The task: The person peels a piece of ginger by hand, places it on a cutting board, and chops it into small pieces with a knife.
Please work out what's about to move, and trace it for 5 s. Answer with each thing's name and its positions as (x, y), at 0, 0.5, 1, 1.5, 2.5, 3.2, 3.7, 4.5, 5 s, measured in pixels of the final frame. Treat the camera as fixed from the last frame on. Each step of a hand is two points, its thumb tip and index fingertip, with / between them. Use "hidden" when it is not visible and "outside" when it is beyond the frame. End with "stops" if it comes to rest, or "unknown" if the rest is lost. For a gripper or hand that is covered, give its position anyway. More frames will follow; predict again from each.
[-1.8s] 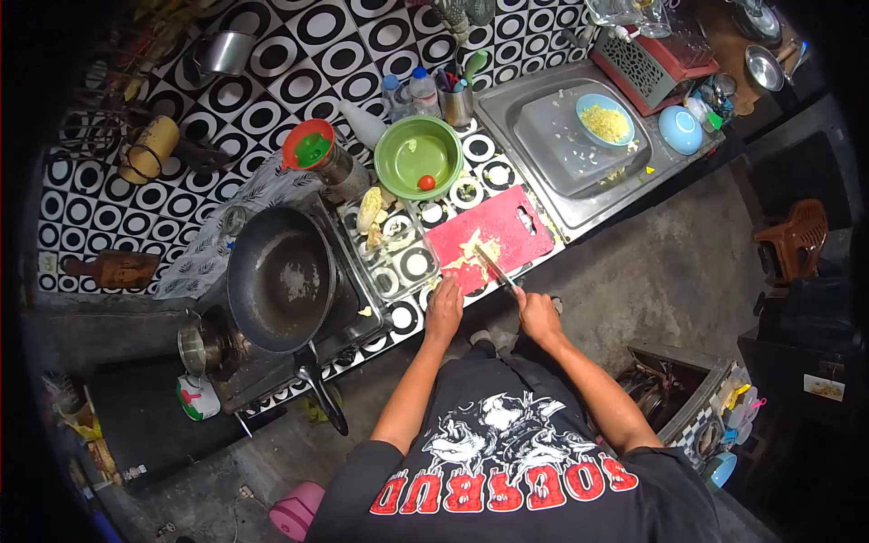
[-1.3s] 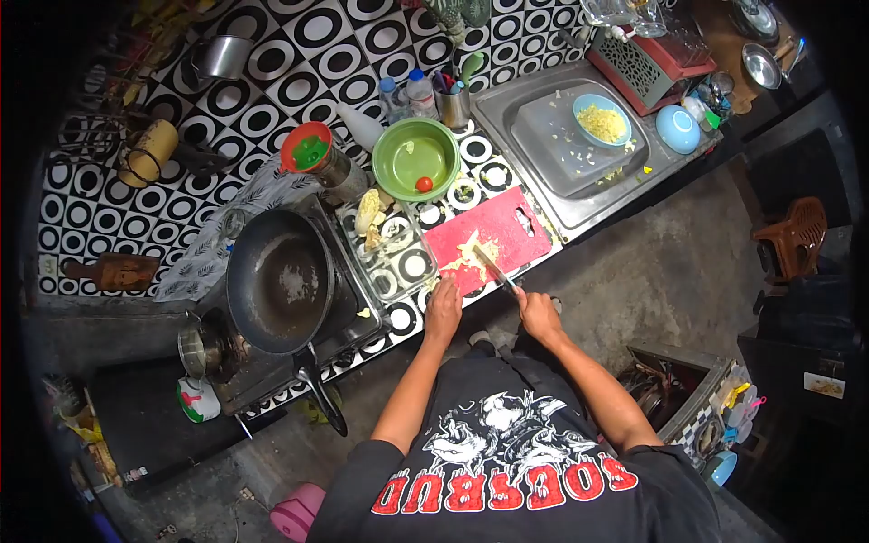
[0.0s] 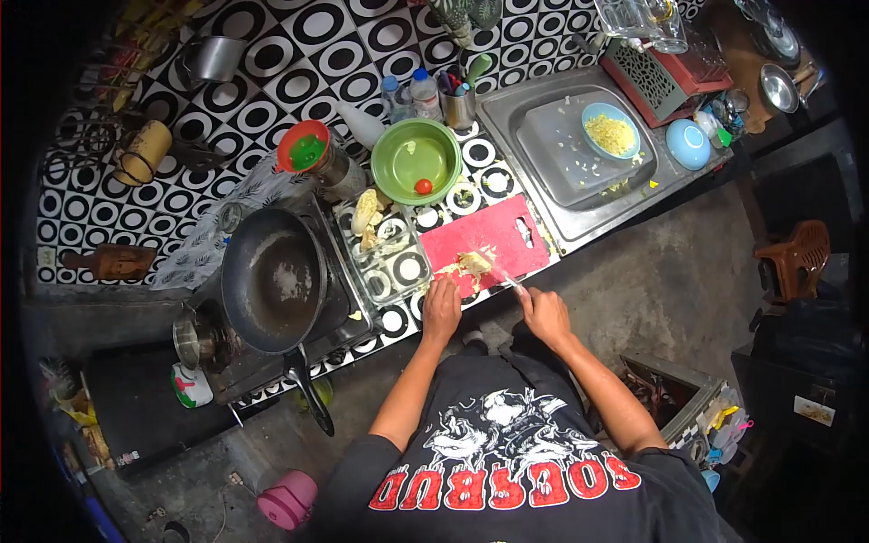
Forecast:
kitchen knife with light blue handle: (500, 274) (488, 284) (466, 292) (476, 270) (503, 253) (508, 248) (513, 248) (509, 251) (497, 266)
right hand: (517, 292)/(532, 305) (522, 290)/(535, 305) (494, 300)/(511, 311) (488, 282)/(490, 299) (517, 273)/(514, 286) (518, 274)/(516, 287) (524, 274)/(520, 289) (521, 279)/(518, 291) (515, 283)/(519, 295)

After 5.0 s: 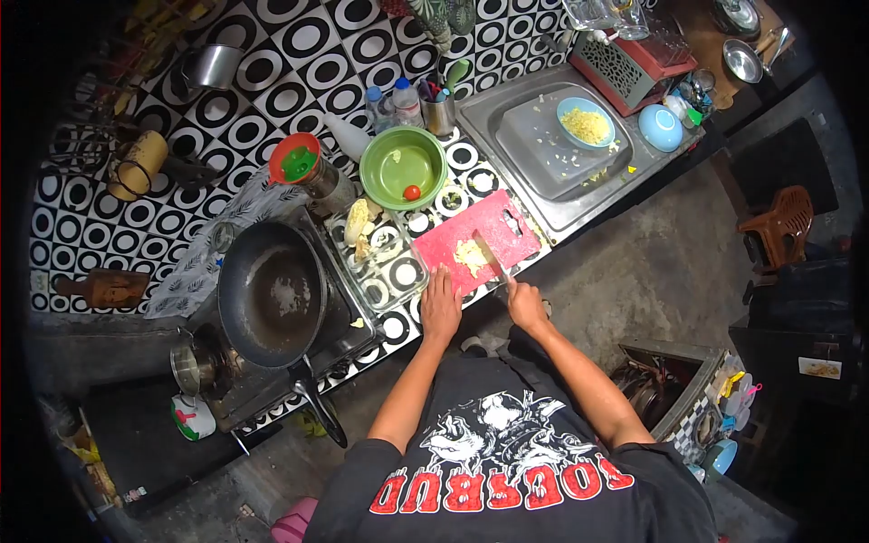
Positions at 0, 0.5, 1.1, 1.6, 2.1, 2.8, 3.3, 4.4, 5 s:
kitchen knife with light blue handle: (492, 261) (481, 259) (467, 261) (471, 247) (480, 252) (484, 240) (506, 269) (473, 250) (482, 242)
right hand: (511, 275)/(516, 287) (499, 279)/(505, 297) (486, 276)/(488, 288) (489, 261)/(489, 276) (495, 258)/(498, 276) (508, 240)/(526, 247) (537, 258)/(547, 266) (499, 258)/(505, 271) (503, 249)/(509, 262)

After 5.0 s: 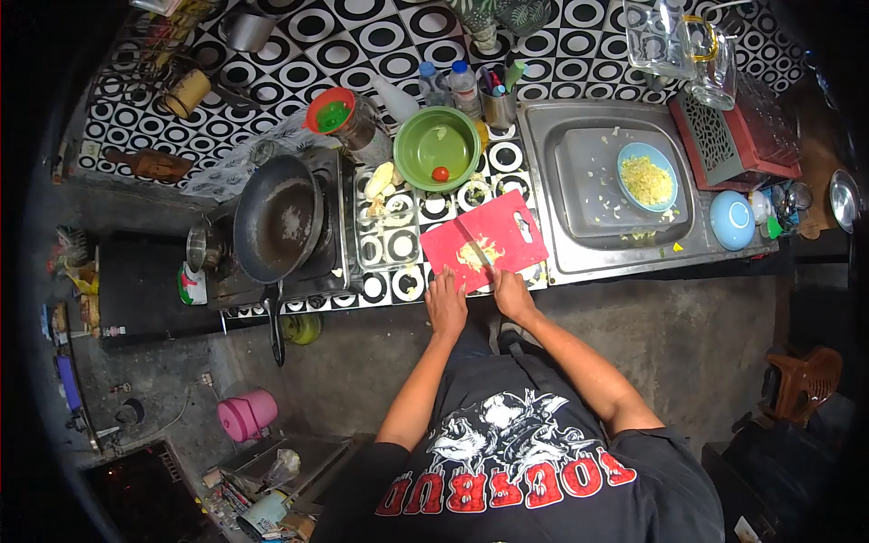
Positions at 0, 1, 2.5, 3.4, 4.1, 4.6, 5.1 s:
kitchen knife with light blue handle: (478, 250) (490, 245) (495, 237) (500, 270) (498, 254) (476, 250) (467, 259)
right hand: (493, 266)/(496, 280) (503, 262)/(505, 274) (509, 260)/(520, 268) (514, 285)/(528, 287) (514, 273)/(511, 296) (497, 274)/(502, 286) (492, 266)/(500, 289)

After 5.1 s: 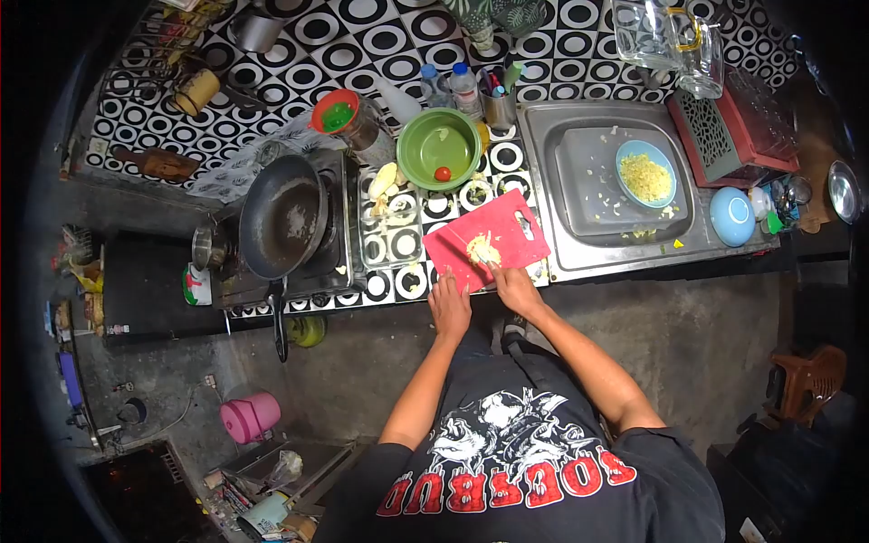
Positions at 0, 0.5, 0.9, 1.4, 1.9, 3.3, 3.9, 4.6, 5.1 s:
kitchen knife with light blue handle: (468, 255) (481, 244) (486, 248) (492, 247) (502, 243) (492, 251) (486, 257) (474, 257) (483, 265)
right hand: (493, 262)/(502, 285) (498, 255)/(506, 278) (502, 259)/(510, 279) (504, 262)/(509, 279) (514, 261)/(519, 282) (508, 271)/(519, 293) (501, 269)/(507, 288) (501, 270)/(507, 286) (503, 276)/(509, 292)

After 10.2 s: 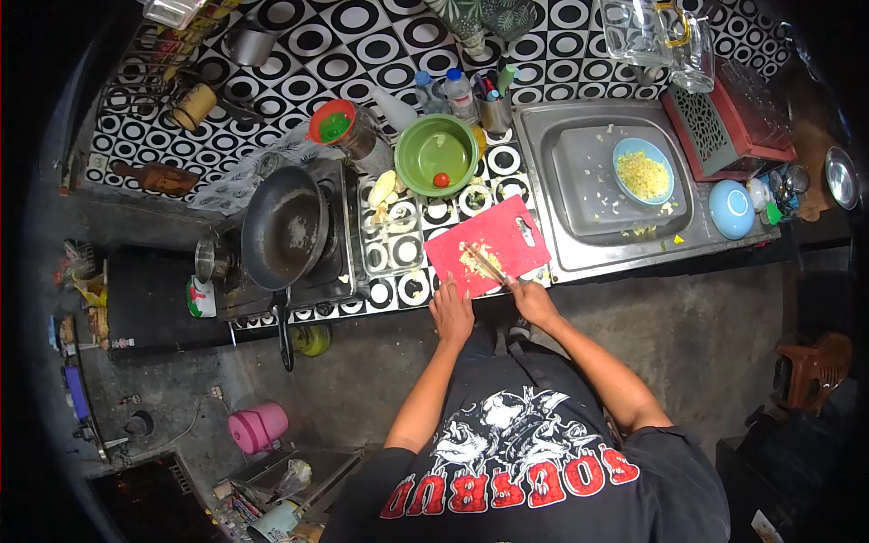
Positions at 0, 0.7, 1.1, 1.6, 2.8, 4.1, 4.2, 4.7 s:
kitchen knife with light blue handle: (492, 267) (486, 257) (470, 275) (479, 281) (481, 256) (478, 256) (480, 251) (502, 243)
right hand: (509, 277)/(523, 300) (502, 275)/(501, 309) (485, 290)/(498, 295) (504, 287)/(514, 303) (506, 274)/(521, 287) (497, 269)/(505, 283) (495, 265)/(504, 279) (516, 258)/(521, 278)

